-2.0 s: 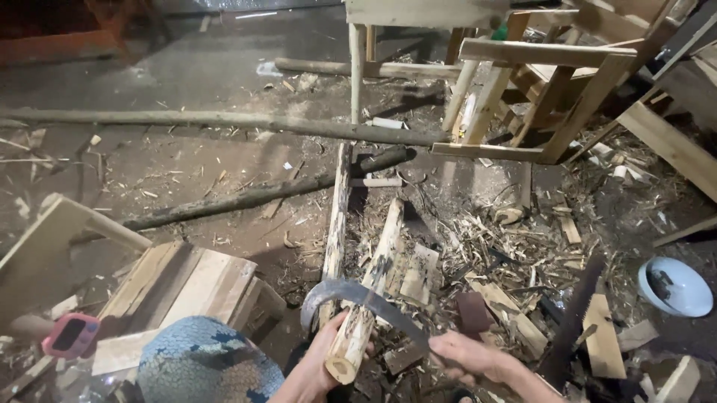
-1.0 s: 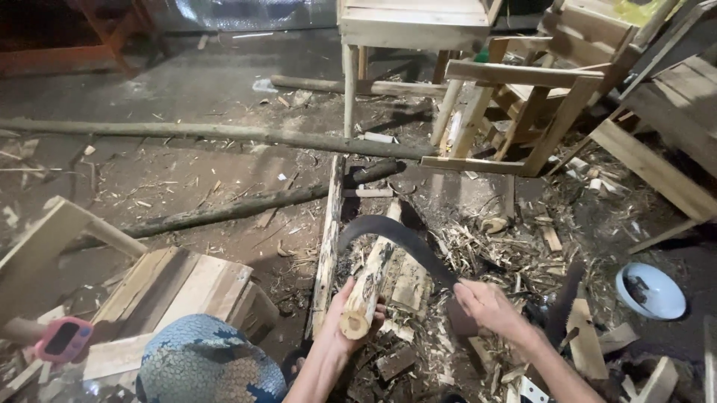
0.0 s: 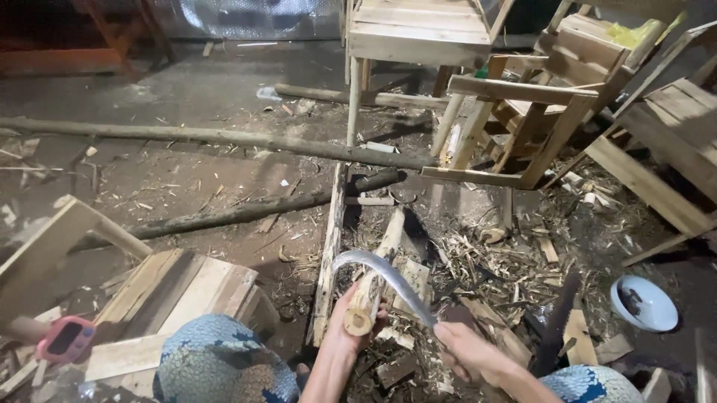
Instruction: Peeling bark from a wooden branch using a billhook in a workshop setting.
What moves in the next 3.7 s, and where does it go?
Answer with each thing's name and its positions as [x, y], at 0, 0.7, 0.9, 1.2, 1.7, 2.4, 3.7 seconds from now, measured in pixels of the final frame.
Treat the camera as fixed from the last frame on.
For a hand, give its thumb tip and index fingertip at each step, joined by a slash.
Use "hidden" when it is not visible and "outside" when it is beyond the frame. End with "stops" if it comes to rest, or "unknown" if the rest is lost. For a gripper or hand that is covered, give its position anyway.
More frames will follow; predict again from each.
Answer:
partly peeled wooden branch: [378, 272] [378, 268] [381, 268] [380, 259] [380, 271] [375, 298] [374, 307]
curved billhook with long handle: [430, 321] [423, 328] [424, 337] [424, 334] [429, 343] [464, 297] [438, 328]
left hand: [356, 280]/[372, 279] [356, 286]/[364, 280] [350, 290]/[359, 287] [356, 284]/[367, 279] [355, 293]/[360, 286] [356, 309]/[377, 316] [346, 329]/[376, 318]
right hand: [438, 324]/[433, 342] [432, 340]/[428, 353] [434, 347]/[435, 364] [434, 350]/[437, 362] [437, 352]/[439, 367] [467, 304]/[469, 321] [450, 334]/[454, 350]

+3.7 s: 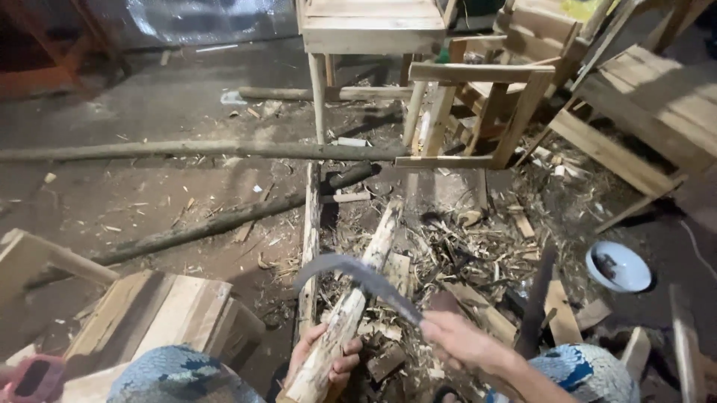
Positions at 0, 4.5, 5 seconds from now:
partly peeled wooden branch: [352, 305] hidden [385, 301]
curved billhook with long handle: [416, 318] [451, 241] [479, 228]
right hand: [427, 323]/[432, 338] [468, 249]/[463, 245] [459, 216]/[461, 224]

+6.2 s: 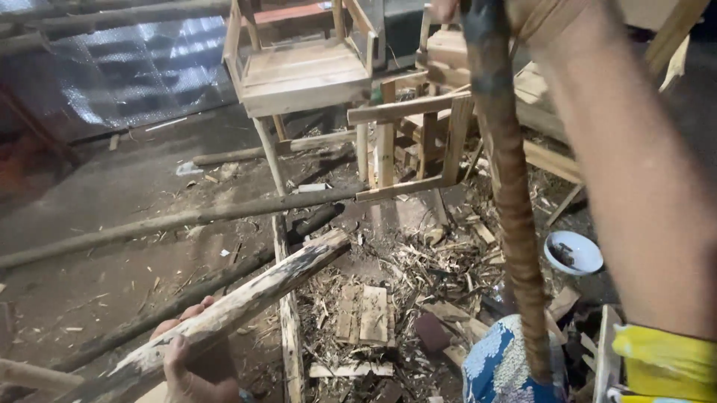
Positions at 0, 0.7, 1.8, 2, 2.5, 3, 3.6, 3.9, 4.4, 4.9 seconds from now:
partly peeled wooden branch: [207, 325] [144, 357] [140, 369] [143, 382] [142, 380] [149, 377] [150, 372] [148, 370] [132, 378] [138, 374]
curved billhook with long handle: [484, 56] [359, 251] [323, 360] [375, 328] [358, 346] [332, 363] [324, 381] [334, 360] [358, 349] [344, 358]
left hand: [188, 344]/[171, 325] [151, 353]/[140, 339] [107, 388]/[148, 345] outside/[103, 368] outside/[127, 375] outside/[134, 367] [110, 392]/[148, 349] [99, 399]/[140, 356] outside/[43, 355] [109, 375]/[120, 353]
right hand: [387, 11]/[370, 17] [339, 240]/[322, 258] [344, 358]/[345, 367] [374, 332]/[370, 339] [365, 344]/[355, 347] [345, 368]/[337, 374] [338, 375]/[329, 371] [344, 369]/[338, 371] [361, 354]/[361, 365] [348, 363]/[338, 366]

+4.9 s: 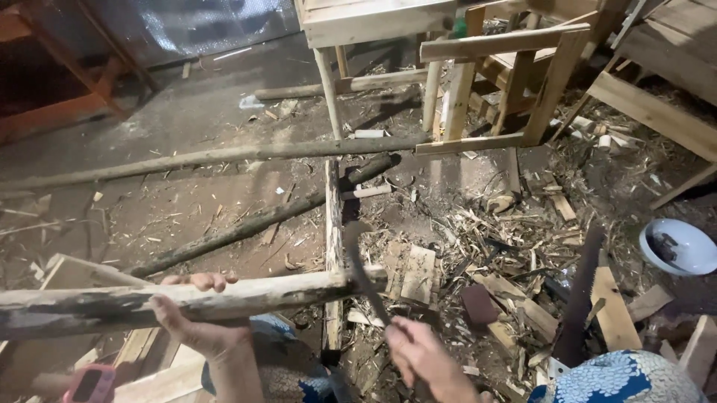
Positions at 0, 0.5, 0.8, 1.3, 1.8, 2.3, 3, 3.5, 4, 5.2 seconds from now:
partly peeled wooden branch: [185, 303] [190, 306] [189, 310] [183, 313] [180, 312] [180, 313] [182, 309] [174, 316] [175, 312] [181, 308]
curved billhook with long handle: [387, 321] [380, 324] [386, 324] [431, 308] [369, 322] [371, 334] [398, 307] [357, 336] [377, 315] [379, 319]
left hand: [157, 301]/[170, 279] [173, 298]/[193, 289] [171, 300]/[184, 292] [140, 316]/[168, 299] [147, 306]/[174, 290] [163, 303]/[180, 293] [143, 311]/[169, 287] [171, 311]/[193, 295] [158, 311]/[185, 294] [151, 311]/[176, 298]
right hand: [390, 328]/[379, 328] [378, 335]/[376, 346] [389, 330]/[381, 334] [424, 311]/[414, 315] [369, 331]/[364, 335] [370, 337]/[367, 342] [404, 314]/[393, 311] [352, 346]/[348, 350] [380, 322]/[371, 321] [382, 324]/[380, 331]

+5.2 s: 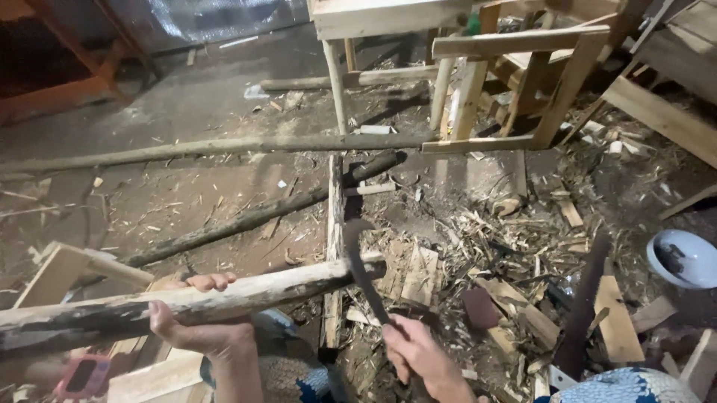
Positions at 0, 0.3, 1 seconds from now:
curved billhook with long handle: [385, 321] [406, 309] [379, 332]
left hand: [154, 310]/[180, 295] [137, 319]/[170, 300] [173, 311]/[194, 293]
right hand: [388, 327]/[385, 334] [406, 317]/[398, 320] [381, 341]/[378, 345]

